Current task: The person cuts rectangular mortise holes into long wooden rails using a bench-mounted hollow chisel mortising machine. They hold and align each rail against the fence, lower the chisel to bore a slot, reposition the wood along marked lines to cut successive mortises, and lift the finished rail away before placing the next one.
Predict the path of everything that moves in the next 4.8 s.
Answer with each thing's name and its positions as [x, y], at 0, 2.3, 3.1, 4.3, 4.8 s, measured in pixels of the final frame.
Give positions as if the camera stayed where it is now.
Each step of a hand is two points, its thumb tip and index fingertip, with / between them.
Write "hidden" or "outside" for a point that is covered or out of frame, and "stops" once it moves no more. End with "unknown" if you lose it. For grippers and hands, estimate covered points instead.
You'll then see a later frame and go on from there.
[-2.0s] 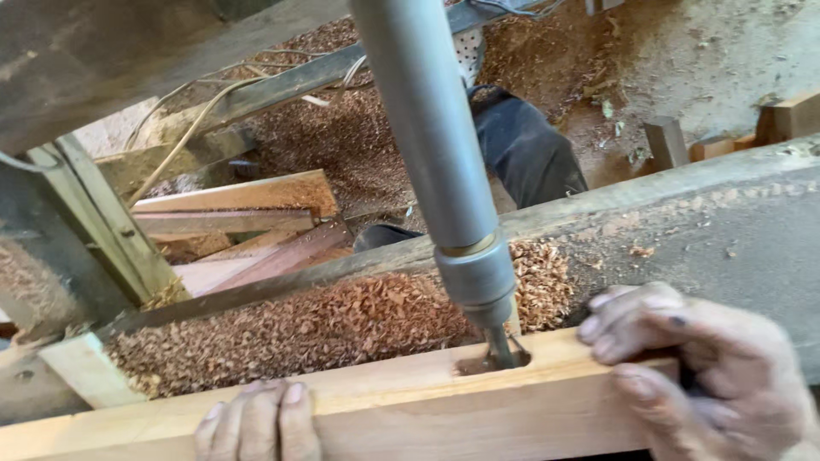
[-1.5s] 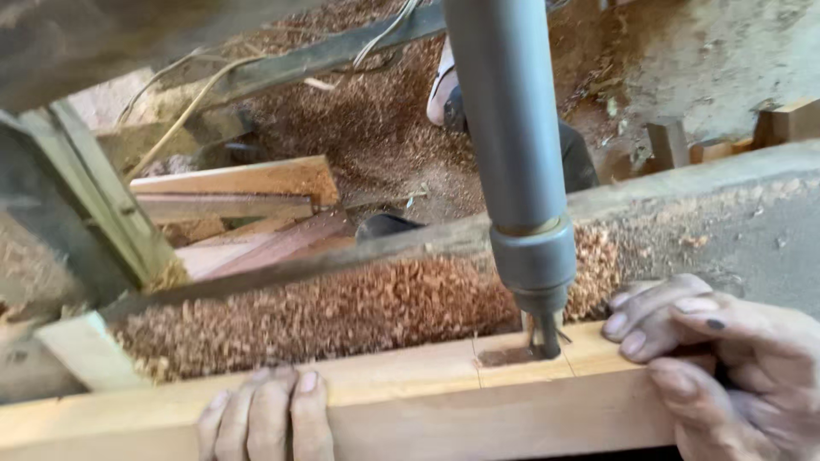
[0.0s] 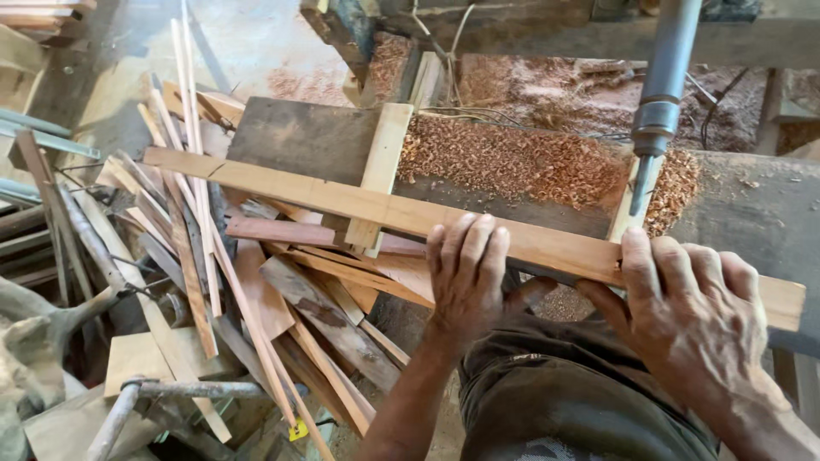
long wooden rail: [468, 232] [708, 310] [603, 274] [634, 267] [674, 283]
left hand: [555, 289]/[499, 230] [606, 252]/[570, 206] [581, 250]/[539, 216] [580, 233]/[544, 203] [561, 227]/[528, 201]
right hand: [588, 294]/[632, 230] [818, 344]/outside unknown

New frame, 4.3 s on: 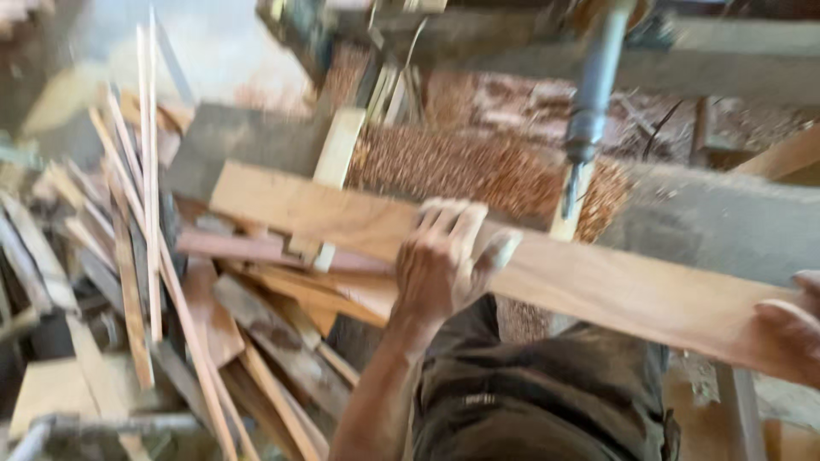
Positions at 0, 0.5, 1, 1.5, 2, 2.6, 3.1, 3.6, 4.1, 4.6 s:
long wooden rail: [564, 273] [606, 292] [609, 289] [622, 290] [624, 290] [636, 299] [625, 296] [593, 296] [583, 292] [579, 302]
left hand: [513, 239]/[481, 211] [497, 234]/[468, 210] [495, 229]/[467, 205] [484, 230]/[456, 202] [490, 228]/[460, 203] [492, 237]/[463, 212] [497, 238]/[469, 213] [501, 237]/[473, 211] [527, 247]/[481, 221] [513, 265]/[475, 230]

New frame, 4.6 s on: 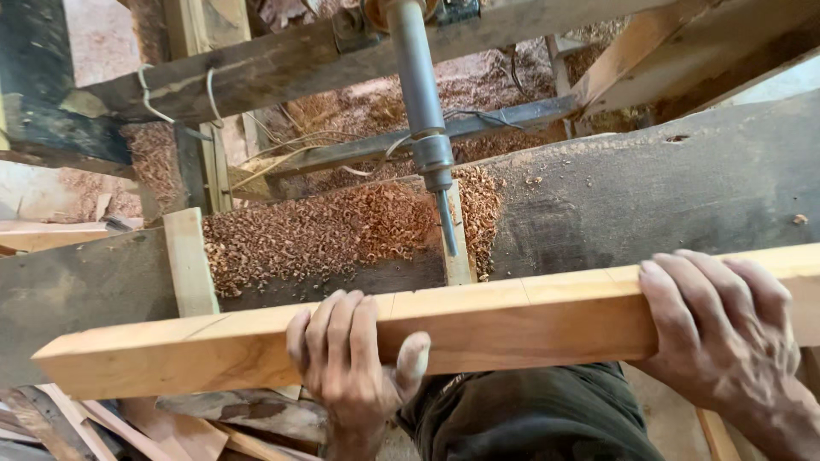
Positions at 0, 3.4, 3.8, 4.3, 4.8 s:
long wooden rail: [500, 325] [461, 342] [461, 322] [457, 341] [451, 347]
left hand: [421, 332]/[369, 299] [368, 338]/[314, 298] [367, 326]/[310, 287] [373, 363]/[313, 314] [344, 354]/[304, 322]
right hand: [621, 321]/[648, 267] [666, 345]/[656, 307] [647, 329]/[638, 284] [578, 383]/[615, 302] [617, 357]/[617, 309]

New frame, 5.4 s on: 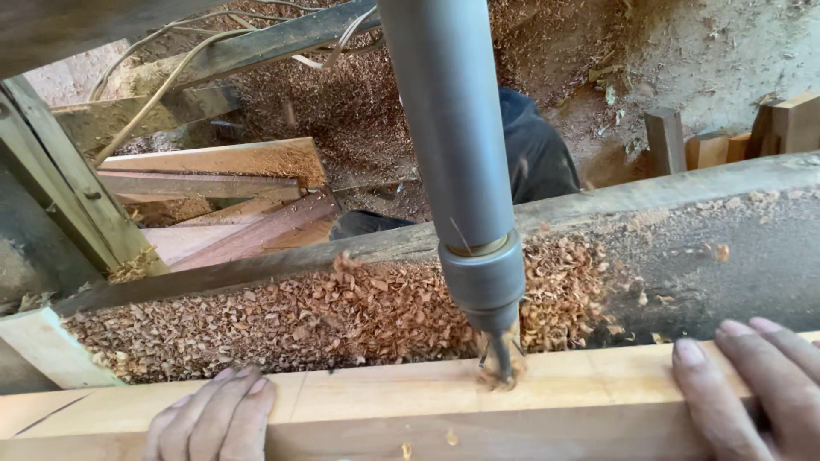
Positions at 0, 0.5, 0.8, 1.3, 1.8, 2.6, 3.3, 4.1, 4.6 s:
long wooden rail: [474, 412] [474, 399] [475, 414] [464, 419] [457, 417] [451, 399] [444, 419] [443, 422] [435, 417]
left hand: [263, 401]/[263, 389] [275, 394]/[258, 376] [352, 448]/[266, 389] [263, 408]/[261, 393] [257, 409]/[255, 392] [235, 402]/[233, 380] [248, 409]/[246, 391] [231, 424]/[229, 402] [231, 390]/[222, 381]
right hand: [673, 384]/[686, 346] [668, 384]/[687, 323] [641, 427]/[674, 347] [655, 410]/[658, 364] [663, 397]/[657, 364] [663, 381]/[653, 338] [639, 418]/[640, 369] [646, 401]/[646, 376] unknown

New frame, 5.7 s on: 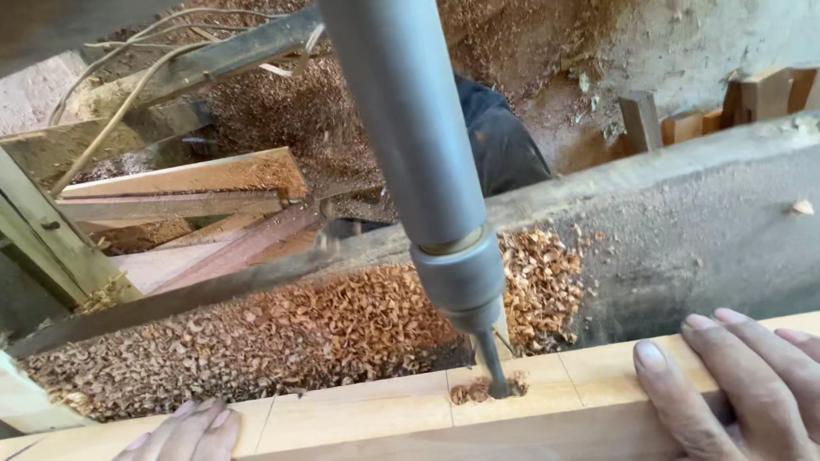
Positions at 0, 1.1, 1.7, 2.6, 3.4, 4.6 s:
long wooden rail: [442, 420] [435, 409] [431, 426] [414, 424] [407, 416] [405, 418]
left hand: [233, 445]/[228, 415] [204, 432]/[203, 408] [230, 435]/[226, 411] [205, 434]/[209, 417] [197, 428]/[200, 409] [208, 430]/[202, 407]
right hand: [661, 385]/[648, 351] [646, 362]/[640, 338] [635, 396]/[624, 358] [614, 391]/[600, 357] [621, 387]/[599, 342] [599, 412]/[612, 338]

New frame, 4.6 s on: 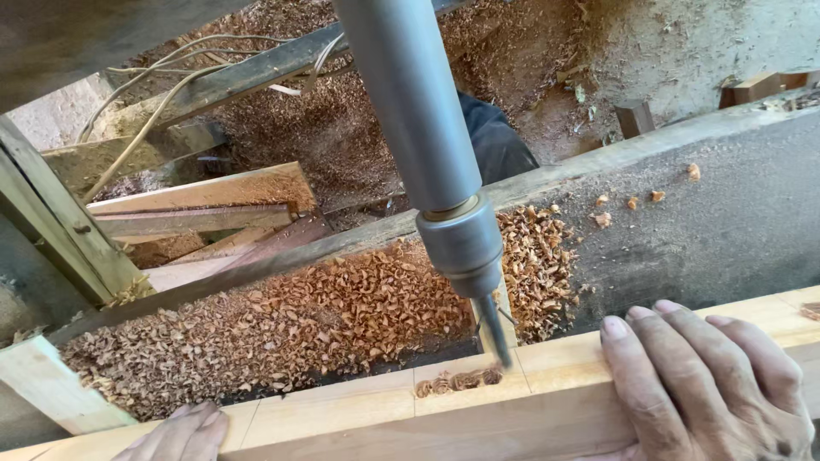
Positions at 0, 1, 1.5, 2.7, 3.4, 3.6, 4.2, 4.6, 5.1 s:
long wooden rail: [416, 415] [411, 416] [409, 413] [410, 396] [429, 416] [422, 411] [414, 410] [420, 410] [421, 402]
left hand: [222, 436]/[216, 412] [204, 434]/[209, 414] [206, 429]/[213, 411] [211, 430]/[206, 406] [218, 437]/[219, 419] [212, 435]/[211, 417] [197, 431]/[195, 414] [206, 435]/[202, 419] [247, 442]/[218, 423]
right hand: [606, 396]/[616, 324] [593, 399]/[605, 320] [608, 378]/[607, 317] [577, 375]/[600, 298] [624, 361]/[616, 317] [632, 351]/[619, 320] [630, 358]/[615, 318] [624, 342]/[607, 304] [628, 336]/[606, 293]

